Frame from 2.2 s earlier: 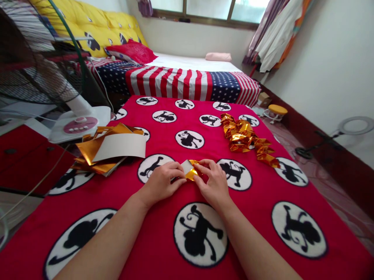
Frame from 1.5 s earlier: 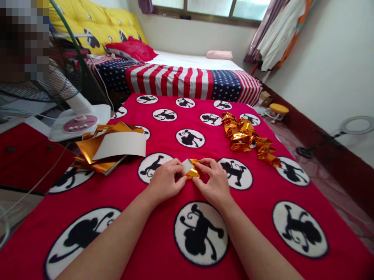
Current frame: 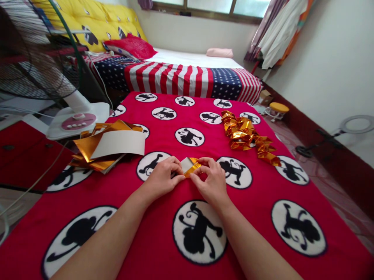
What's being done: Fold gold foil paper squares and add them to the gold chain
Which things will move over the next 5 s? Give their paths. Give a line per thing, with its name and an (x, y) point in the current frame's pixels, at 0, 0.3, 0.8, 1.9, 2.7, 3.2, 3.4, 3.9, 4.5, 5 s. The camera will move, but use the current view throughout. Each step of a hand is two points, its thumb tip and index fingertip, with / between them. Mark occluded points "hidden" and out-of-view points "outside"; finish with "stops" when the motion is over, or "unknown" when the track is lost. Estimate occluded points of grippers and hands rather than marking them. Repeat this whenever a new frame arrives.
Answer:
left hand: (184, 176)/(182, 179) (184, 173)/(181, 178) (183, 173)/(181, 177) (181, 173)/(181, 176) (174, 167)/(182, 169) (176, 168)/(184, 170) (176, 168)/(184, 171) (177, 166)/(185, 166) (183, 171)/(187, 174) (185, 179)/(187, 180)
right hand: (192, 173)/(194, 177) (192, 172)/(194, 177) (191, 172)/(194, 178) (193, 172)/(194, 177) (193, 170)/(188, 172) (195, 170)/(192, 172) stops

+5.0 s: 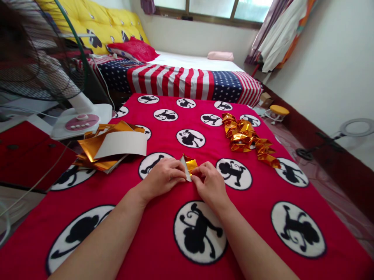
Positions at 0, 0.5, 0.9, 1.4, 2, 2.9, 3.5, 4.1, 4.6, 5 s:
left hand: (186, 179)/(188, 181) (186, 173)/(185, 176) (186, 172)/(185, 175) (187, 172)/(186, 173) (187, 172)/(190, 174) (173, 167)/(179, 159) (178, 168)/(181, 167) (181, 174)/(185, 177) (183, 177)/(184, 177) (183, 178)/(184, 177)
right hand: (194, 175)/(192, 175) (195, 176)/(191, 175) (194, 177)/(191, 174) (194, 177)/(191, 175) (193, 176)/(191, 175) (198, 176)/(192, 174) (195, 173)/(193, 174) (201, 172)/(194, 176) (197, 176)/(193, 177) (197, 176)/(193, 178)

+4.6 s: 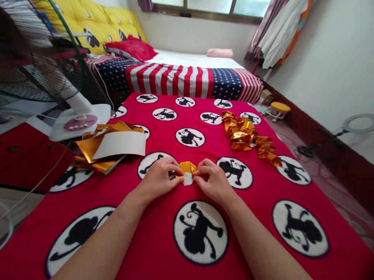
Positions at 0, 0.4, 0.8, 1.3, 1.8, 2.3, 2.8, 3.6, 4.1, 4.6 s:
left hand: (182, 177)/(184, 177) (183, 178)/(183, 177) (182, 179)/(183, 177) (182, 186)/(183, 178) (178, 181)/(181, 178) (182, 183)/(181, 178) (182, 174)/(181, 175) (180, 167)/(179, 170) (180, 166)/(176, 171) (181, 168)/(176, 164)
right hand: (197, 176)/(193, 177) (196, 175)/(193, 178) (194, 179)/(194, 176) (194, 188)/(194, 177) (196, 180)/(194, 176) (195, 176)/(192, 175) (197, 174)/(193, 174) (196, 167)/(196, 166) stops

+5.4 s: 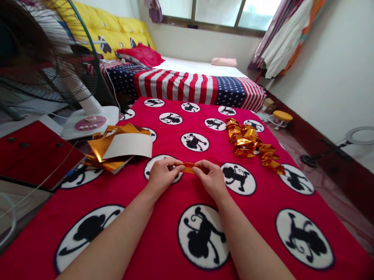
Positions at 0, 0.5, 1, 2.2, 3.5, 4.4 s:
left hand: (184, 166)/(183, 166) (185, 166)/(184, 161) (184, 166)/(185, 164) (188, 169)/(183, 165) (186, 157)/(185, 158) (191, 164)/(192, 164)
right hand: (193, 168)/(194, 169) (198, 164)/(197, 167) (198, 166)/(198, 169) (197, 164)/(198, 168) (175, 179)/(180, 182) (192, 165)/(192, 171)

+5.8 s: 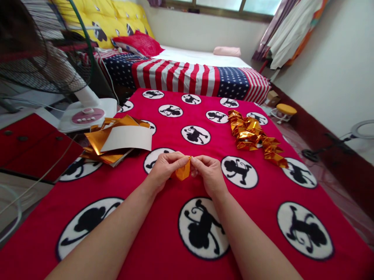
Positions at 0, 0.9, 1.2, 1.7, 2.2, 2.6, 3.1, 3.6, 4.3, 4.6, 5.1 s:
gold foil paper square: (184, 169) (182, 165) (180, 160) (191, 161) (190, 161) (190, 152) (184, 159) (184, 163) (187, 159) (189, 155) (188, 154)
left hand: (191, 159)/(191, 164) (189, 154)/(187, 155) (183, 149)/(181, 149) (188, 157)/(185, 159) (189, 161)/(188, 163) (183, 152)/(182, 153) (191, 163)/(187, 157) (189, 159)/(184, 160) (186, 154)/(184, 158) (186, 155)/(182, 151) (187, 158)/(186, 154)
right hand: (191, 158)/(190, 164) (188, 159)/(187, 164) (184, 162)/(183, 165) (195, 157)/(193, 161) (193, 158)/(192, 160) (194, 156)/(194, 157) (188, 162)/(188, 167) (188, 162)/(186, 167) (193, 158)/(192, 163) (199, 155)/(198, 155) (200, 153)/(199, 154)

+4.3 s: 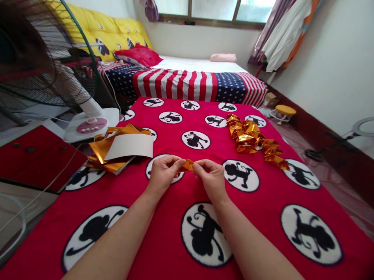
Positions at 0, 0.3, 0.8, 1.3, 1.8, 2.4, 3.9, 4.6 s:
left hand: (186, 159)/(184, 164) (186, 161)/(182, 157) (187, 163)/(186, 159) (184, 161)/(185, 157) (178, 164)/(186, 157) (179, 165)/(179, 168) (181, 165)/(179, 169) (184, 161)/(179, 168)
right hand: (194, 164)/(193, 168) (199, 160)/(199, 160) (200, 158)/(199, 159) (196, 161)/(196, 160) (193, 165)/(193, 161) (200, 165)/(194, 164) (202, 164)/(197, 167) (201, 163)/(197, 168)

